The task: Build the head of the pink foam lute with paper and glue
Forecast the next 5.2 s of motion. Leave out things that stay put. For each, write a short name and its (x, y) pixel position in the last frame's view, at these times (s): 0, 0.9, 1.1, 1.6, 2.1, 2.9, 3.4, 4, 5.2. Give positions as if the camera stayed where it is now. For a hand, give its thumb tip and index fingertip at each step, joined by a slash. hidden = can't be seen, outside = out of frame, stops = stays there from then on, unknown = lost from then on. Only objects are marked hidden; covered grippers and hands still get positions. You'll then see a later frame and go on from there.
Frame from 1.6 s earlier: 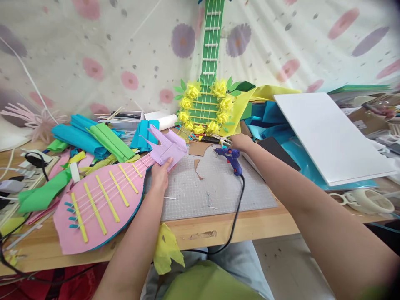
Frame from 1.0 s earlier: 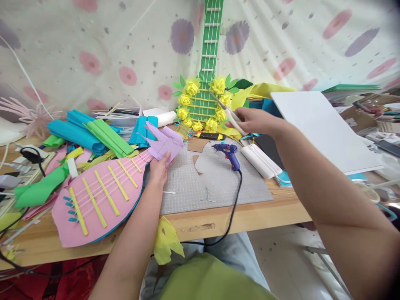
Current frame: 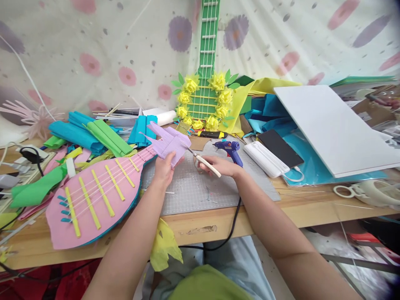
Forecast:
lilac paper piece: (171, 144) (172, 147) (173, 148) (173, 147) (173, 147) (174, 148) (177, 150) (165, 146) (162, 143)
left hand: (163, 152)/(158, 142) (163, 154)/(161, 147) (164, 154)/(161, 147) (163, 154)/(162, 147) (164, 154)/(162, 147) (163, 154)/(162, 148) (169, 156)/(167, 150) (159, 151)/(153, 147) (149, 150)/(141, 144)

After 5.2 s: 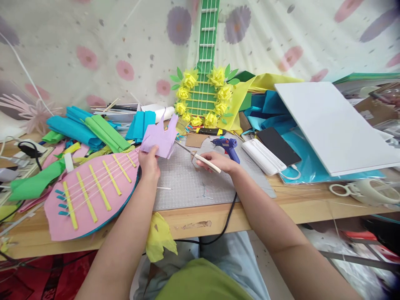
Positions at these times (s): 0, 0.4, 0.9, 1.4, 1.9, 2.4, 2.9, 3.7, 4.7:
lilac paper piece: (159, 139) (170, 140) (172, 143) (173, 144) (174, 143) (174, 145) (174, 144) (181, 148) (182, 150)
left hand: (146, 146)/(139, 140) (154, 146)/(149, 140) (157, 146)/(151, 141) (159, 146)/(154, 141) (160, 147)/(154, 139) (160, 146)/(154, 138) (162, 148)/(156, 140) (168, 150)/(166, 145) (170, 151)/(167, 145)

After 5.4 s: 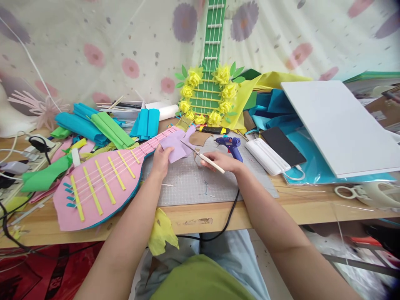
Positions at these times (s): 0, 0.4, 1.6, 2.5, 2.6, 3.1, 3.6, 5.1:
lilac paper piece: (177, 146) (173, 148) (179, 157) (179, 156) (179, 156) (178, 156) (178, 156) (181, 159)
left hand: (162, 147)/(159, 140) (159, 148)/(159, 145) (169, 156)/(172, 154) (168, 155)/(170, 152) (168, 155)/(170, 152) (168, 155)/(170, 153) (168, 155)/(171, 152) (172, 157)/(174, 155)

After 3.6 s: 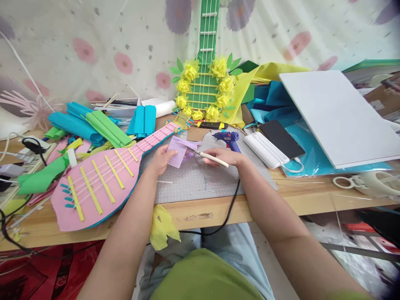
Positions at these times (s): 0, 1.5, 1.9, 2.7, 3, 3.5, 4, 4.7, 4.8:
lilac paper piece: (177, 152) (179, 155) (179, 155) (173, 148) (170, 146) (187, 142) (204, 146) (199, 153) (199, 151)
white-handled scissors: (206, 156) (204, 157) (204, 157) (202, 147) (204, 143) (208, 147) hidden hidden hidden
pink foam lute: (98, 183) (98, 183) (98, 183) (98, 183) (98, 183) (98, 183) (98, 183) (98, 183) (85, 182)
lilac paper offcuts: hidden hidden hidden (186, 154) (186, 154) (186, 154) (176, 158) (135, 199) (135, 199)
yellow tissue paper scrap: (163, 227) (163, 227) (163, 227) (163, 227) (163, 227) (163, 227) (163, 227) (157, 266) (151, 271)
left hand: (166, 152)/(169, 149) (170, 154)/(172, 152) (170, 154)/(174, 152) (165, 147)/(165, 143) (161, 144)/(158, 140) (176, 139)/(174, 138) (173, 164)/(177, 157) (139, 163)/(144, 162) (138, 156)/(146, 150)
right hand: (188, 162)/(193, 165) (186, 163)/(193, 165) (186, 163)/(192, 165) (183, 150)/(186, 152) (187, 151)/(194, 148) (190, 144)/(191, 138) (199, 142)/(197, 136) (191, 146)/(190, 144) (193, 146)/(191, 142)

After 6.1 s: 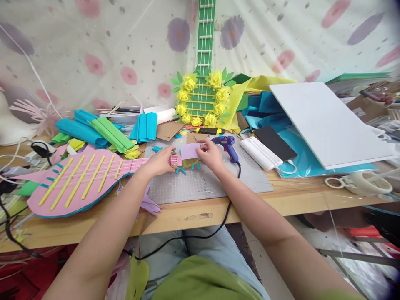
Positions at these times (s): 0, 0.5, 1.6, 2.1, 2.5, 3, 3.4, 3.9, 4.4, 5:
lilac paper piece: (190, 151) (184, 155) (188, 156) (188, 155) (190, 155) (188, 156) (161, 133) (169, 138) (173, 141) (171, 143)
blue hot glue gun: (227, 144) (227, 144) (227, 144) (227, 144) (227, 143) (225, 142) (229, 136) (201, 139) (203, 145) (216, 135)
left hand: (162, 170)/(163, 150) (163, 167)/(163, 147) (173, 166)/(171, 149) (174, 166)/(172, 152) (174, 167)/(173, 153) (172, 166)/(173, 151) (153, 135)/(157, 135) (149, 134)/(162, 139) (155, 139)/(165, 145) (163, 151)/(156, 139)
right hand: (185, 149)/(184, 143) (178, 152)/(177, 148) (183, 144)/(181, 147) (213, 126)/(212, 125) (214, 150)/(218, 146) (205, 148)/(211, 152) (208, 142)/(210, 144) (183, 146)/(186, 153) (185, 148)/(188, 155) (196, 138)/(198, 145)

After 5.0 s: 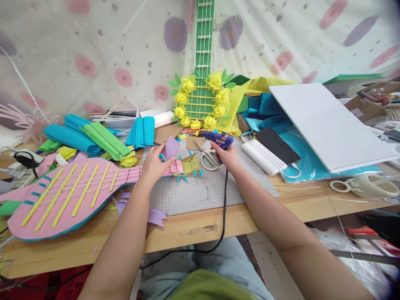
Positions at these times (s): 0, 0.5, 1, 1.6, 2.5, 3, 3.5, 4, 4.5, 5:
translucent glue stick: hidden hidden hidden hidden hidden (149, 140) (193, 143) (202, 146) (202, 145) (211, 145)
left hand: (163, 157)/(155, 144) (163, 158)/(153, 142) (158, 156)/(148, 137) (138, 136)/(137, 136) unknown

